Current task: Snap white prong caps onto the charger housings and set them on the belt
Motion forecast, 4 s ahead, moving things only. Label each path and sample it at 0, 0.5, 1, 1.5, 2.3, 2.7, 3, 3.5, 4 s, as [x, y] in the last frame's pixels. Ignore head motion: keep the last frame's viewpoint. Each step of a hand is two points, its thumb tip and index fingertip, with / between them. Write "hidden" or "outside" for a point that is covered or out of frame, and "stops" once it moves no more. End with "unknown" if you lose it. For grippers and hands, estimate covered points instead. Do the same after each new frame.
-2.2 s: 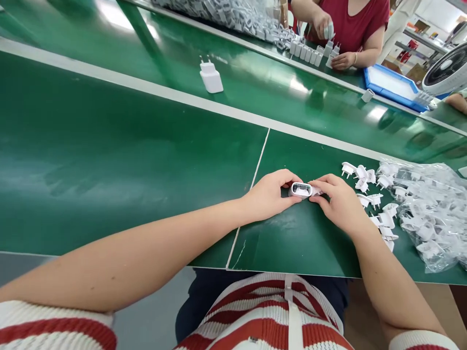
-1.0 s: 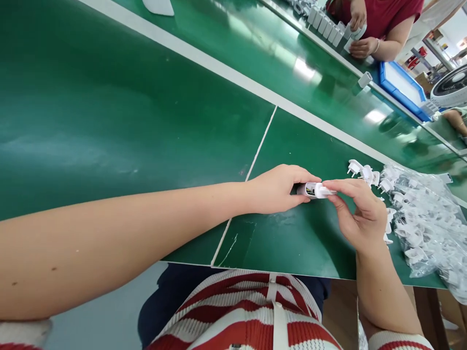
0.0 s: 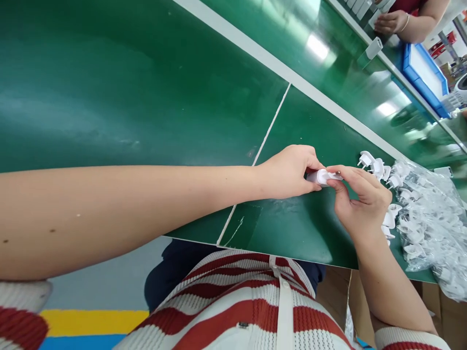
left hand: [319, 187]/[322, 185] [320, 187]/[321, 187] [322, 186]/[321, 188] [323, 189]/[323, 181] [325, 189]/[323, 184] [325, 189]/[320, 184] [323, 189]/[319, 184] [325, 189]/[323, 183] [324, 188]/[333, 173]
right hand: [334, 175]/[322, 174] [327, 179]/[326, 173] [327, 177]/[327, 170] [324, 184]/[337, 162] [336, 179]/[337, 175] [333, 177]/[335, 173] [333, 177]/[334, 174] [333, 179]/[333, 171] [332, 180]/[339, 169]

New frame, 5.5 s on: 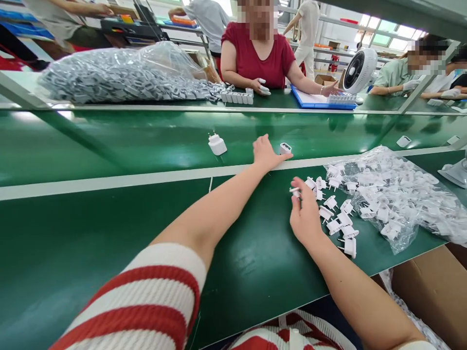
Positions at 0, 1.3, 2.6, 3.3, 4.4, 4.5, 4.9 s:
white charger housing: [285, 149] [254, 234] [247, 240] [254, 233] [174, 151] stops
white prong cap: [296, 191] [280, 213] [279, 215] [276, 212] [166, 143] stops
white prong cap: hidden hidden hidden hidden [308, 183] [301, 189] [292, 202]
left hand: [288, 155]/[269, 136] [261, 242]/[265, 230] [261, 242]/[256, 238] [262, 242]/[261, 227] unknown
right hand: [297, 199]/[292, 181] [261, 229]/[247, 227] [258, 232]/[245, 231] [268, 233]/[263, 206] [293, 202]/[300, 184] [291, 203]/[293, 193] [289, 214]/[283, 206]

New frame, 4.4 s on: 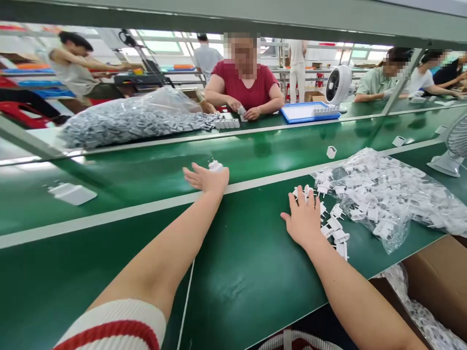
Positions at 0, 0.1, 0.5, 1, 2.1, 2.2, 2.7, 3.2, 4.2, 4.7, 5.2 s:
white charger housing: [331, 152] [331, 152] [331, 152] [299, 155] [224, 262] [224, 261] [224, 263] [216, 270] [221, 266] [222, 265] [225, 263]
white prong cap: [298, 193] [291, 200] [283, 214] [282, 214] [272, 238] [277, 233] [242, 249] [229, 259] [223, 257] [223, 260] [219, 262]
right hand: [285, 213]/[291, 195] [283, 215]/[285, 204] [282, 226]/[275, 219] [283, 221]/[278, 217] [276, 232]/[270, 233] [277, 244]/[271, 233] [245, 248]/[244, 244] [236, 253]/[231, 253] [236, 256]/[228, 244] [240, 250]/[224, 251] [239, 250]/[221, 253]

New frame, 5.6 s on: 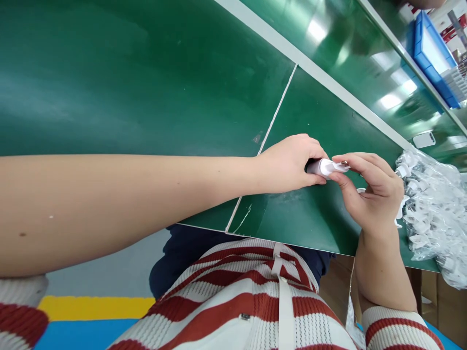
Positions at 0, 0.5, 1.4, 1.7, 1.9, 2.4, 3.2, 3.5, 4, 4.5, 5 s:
white charger housing: [318, 167] [320, 169] [309, 49] [285, 16] outside outside outside hidden hidden hidden hidden
white prong cap: [333, 167] [330, 165] [317, 41] outside outside outside outside hidden hidden hidden hidden
white charger housing: [424, 140] [424, 140] [424, 140] [424, 140] [424, 140] [456, 122] [359, 175] [335, 176] [328, 178] [324, 176] [328, 184]
white prong cap: hidden hidden [349, 166] [367, 163] [379, 160] [406, 154] [355, 177] [337, 177] [335, 176] stops
left hand: [323, 181]/[325, 174] [325, 180]/[321, 178] [323, 56]/[318, 44] [356, 45]/outside [393, 128]/[398, 95] [359, 136]/[366, 112] [329, 187]/[335, 174] [327, 188]/[329, 178] [327, 188]/[328, 180] [327, 187]/[329, 181] [327, 186]/[326, 176]
right hand: [336, 170]/[329, 163] [337, 166]/[326, 163] [349, 172]/[347, 162] [368, 166]/[360, 160] [376, 158]/[373, 156] [400, 162]/[407, 150] [351, 184]/[369, 167] [344, 181]/[340, 166] [341, 183]/[334, 170] [341, 179]/[333, 173] [341, 178]/[335, 169]

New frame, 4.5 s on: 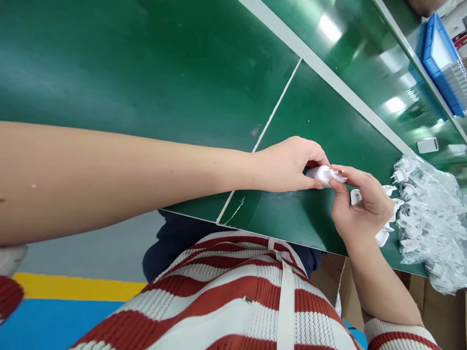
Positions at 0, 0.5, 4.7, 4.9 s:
left hand: [322, 186]/[325, 180] [322, 185]/[322, 175] [227, 276]/[244, 252] [224, 296]/[246, 263]
right hand: [336, 179]/[328, 173] [336, 177]/[331, 168] [345, 203]/[380, 192] [343, 190]/[363, 173]

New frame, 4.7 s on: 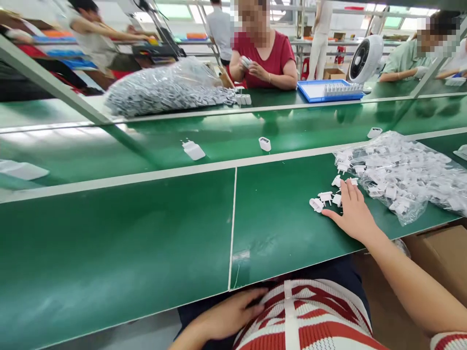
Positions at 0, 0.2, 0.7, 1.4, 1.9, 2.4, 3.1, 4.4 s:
white charger housing: [265, 144] [265, 144] [252, 143] [271, 209] [268, 211] [265, 213] [271, 213] [266, 214]
white prong cap: [338, 199] [338, 199] [318, 190] [297, 191] [278, 196] [267, 208] [269, 207] [273, 202]
left hand: [261, 332]/[273, 306] [219, 315]/[241, 298] [265, 147]/[255, 140] [272, 218]/[277, 200] [272, 219]/[271, 206] [268, 215]/[270, 208] [270, 214]/[273, 214] [266, 212]/[273, 212]
right hand: [323, 209]/[342, 182] [313, 202]/[319, 181] [314, 195]/[312, 188] [289, 204]/[293, 186] [273, 199]/[271, 190] [268, 206]/[256, 209] [268, 207]/[252, 207] [266, 205]/[273, 200]

